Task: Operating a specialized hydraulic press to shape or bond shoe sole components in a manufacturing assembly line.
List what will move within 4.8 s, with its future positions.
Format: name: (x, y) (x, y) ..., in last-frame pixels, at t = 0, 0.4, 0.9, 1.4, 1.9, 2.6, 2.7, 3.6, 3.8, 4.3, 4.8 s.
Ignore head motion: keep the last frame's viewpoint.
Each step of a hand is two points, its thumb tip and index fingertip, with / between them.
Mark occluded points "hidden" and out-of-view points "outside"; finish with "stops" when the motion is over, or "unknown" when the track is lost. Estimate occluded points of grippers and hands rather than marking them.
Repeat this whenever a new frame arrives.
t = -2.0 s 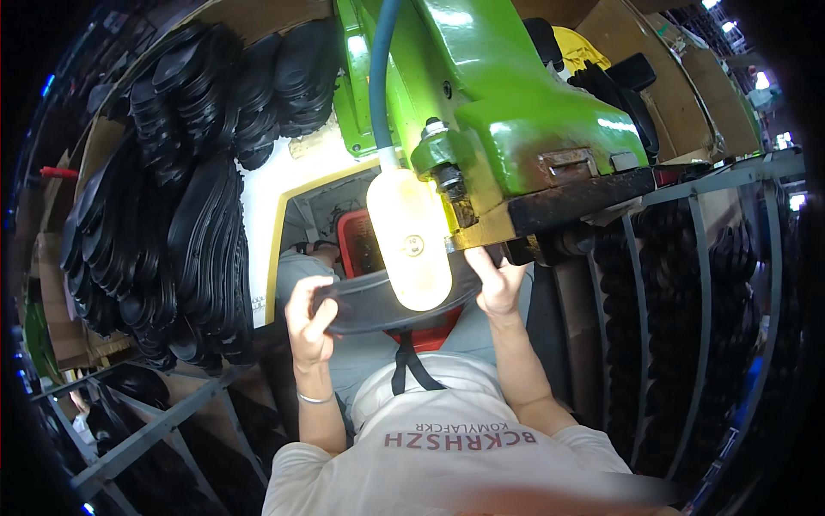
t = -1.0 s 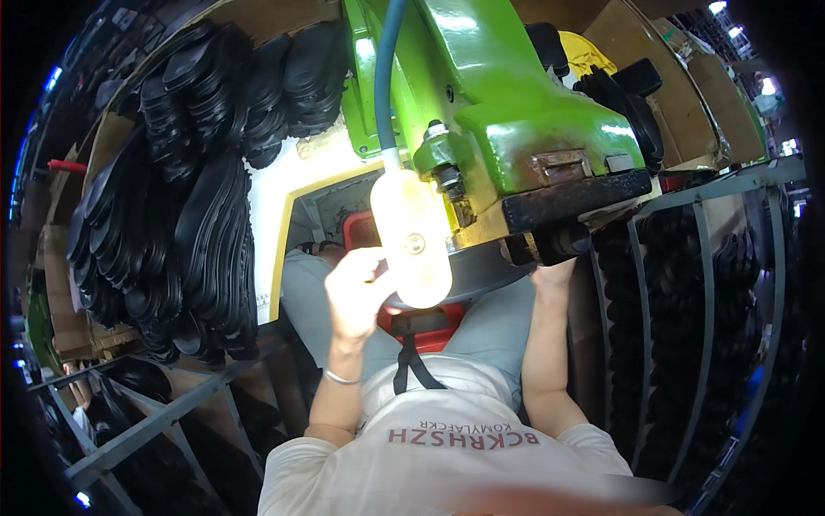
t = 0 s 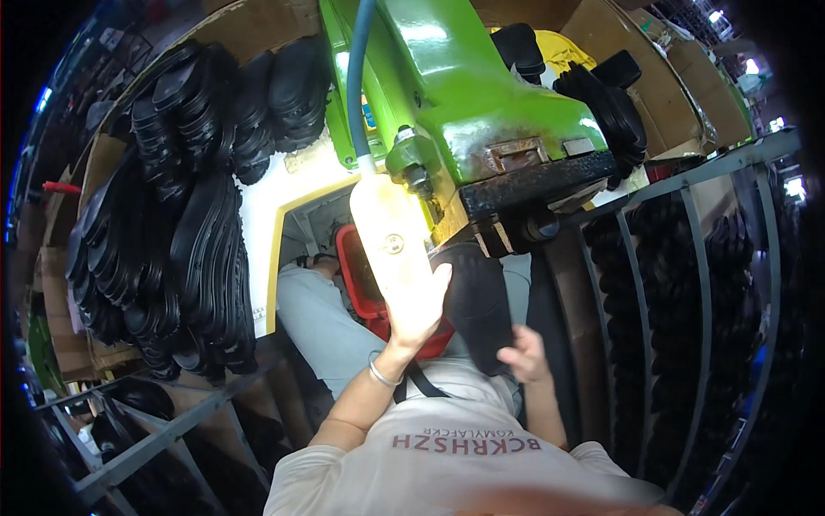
black rubber shoe sole: (480, 307) (486, 279) (474, 299) (485, 307) (466, 315) (488, 284) (473, 284) (454, 306) (470, 304) (640, 156) (584, 139)
left hand: (436, 268)/(431, 264) (421, 283)/(408, 260) (470, 249)/(464, 250) (462, 265)/(456, 257) (456, 245)/(448, 239) (426, 289)/(410, 260) (402, 280)/(397, 269) (451, 310)/(440, 286) (447, 281)/(438, 264) (455, 274)/(454, 292) (405, 296)/(399, 279)
right hand: (502, 353)/(498, 329) (541, 262)/(542, 250) (458, 351)/(454, 337) (476, 363)/(472, 340) (443, 368)/(440, 349) (557, 263)/(552, 247) (547, 247)/(540, 233) (455, 270)/(463, 254) (456, 271)/(472, 244) (642, 216)/(667, 207) (585, 169)/(605, 162)

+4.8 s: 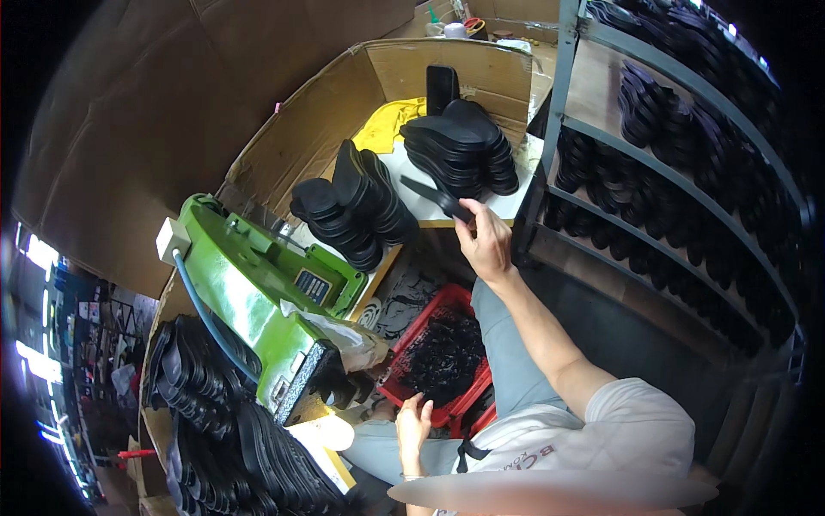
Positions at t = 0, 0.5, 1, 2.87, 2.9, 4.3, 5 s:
black rubber shoe sole: (438, 199) (446, 284) (450, 373) (453, 117) (442, 124) hidden hidden
black rubber shoe sole: hidden hidden hidden hidden hidden (259, 382) (468, 385)
left hand: (432, 403)/(421, 394) (462, 382)/(453, 366) (429, 376)/(421, 377) (387, 394)/(390, 396) (372, 403)/(376, 407) (281, 428)/(266, 425) (441, 382)/(431, 368)
right hand: (461, 217)/(468, 199) (457, 278)/(463, 262) (475, 381)/(463, 361) (462, 118)/(466, 123) (462, 122)/(466, 124) (453, 364)/(447, 361) (499, 411)/(482, 386)

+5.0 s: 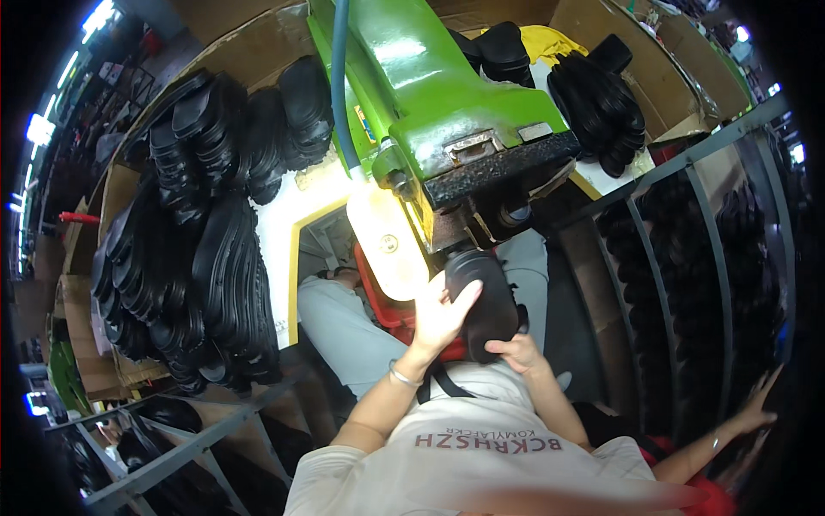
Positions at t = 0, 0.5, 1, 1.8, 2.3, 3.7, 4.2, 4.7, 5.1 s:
black rubber shoe sole: (485, 304) (505, 293) (465, 281) (464, 309) (514, 277) (414, 314) (460, 295) (508, 272) (440, 288)
left hand: (477, 285)/(473, 265) (459, 269)/(455, 270) (392, 288)/(387, 272) (446, 275)/(439, 259) (447, 275)/(439, 261) (356, 306)/(347, 301) (461, 269)/(452, 265) (433, 274)/(429, 270) (364, 312)/(354, 296)
right hand: (487, 348)/(483, 315) (540, 323)/(540, 287) (523, 249)/(534, 224) (470, 315)/(469, 288) (578, 256)/(581, 242) (478, 255)/(487, 236) (467, 282)/(479, 262) (568, 250)/(576, 239) (482, 246)/(513, 220)

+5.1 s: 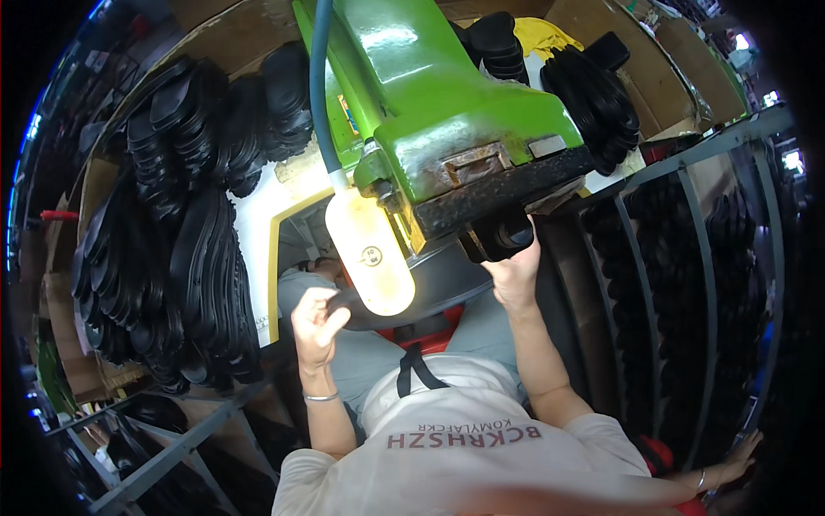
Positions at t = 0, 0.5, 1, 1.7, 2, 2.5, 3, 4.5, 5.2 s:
black rubber shoe sole: (425, 286) (445, 287) (416, 292) (408, 290) (460, 284) (673, 133) (638, 115) hidden hidden
stack of black shoe soles: (594, 106) (594, 106) (594, 106) (594, 106) (594, 106) (594, 106) (604, 118) (591, 146) (604, 159)
left hand: (347, 310)/(336, 293) (435, 276)/(423, 262) (391, 287)/(383, 272) (398, 298)/(383, 289) (459, 274)/(447, 266) (569, 192)/(565, 183) (603, 121)/(615, 99) (575, 121)/(577, 134) (582, 107)/(578, 137)
right hand: (470, 245)/(503, 219) (472, 254)/(488, 235) (435, 267)/(446, 254) (428, 274)/(432, 255) (448, 321)/(447, 294) (663, 158)/(685, 151) (640, 132)/(650, 127) (630, 159)/(641, 155) (614, 180)/(616, 160)

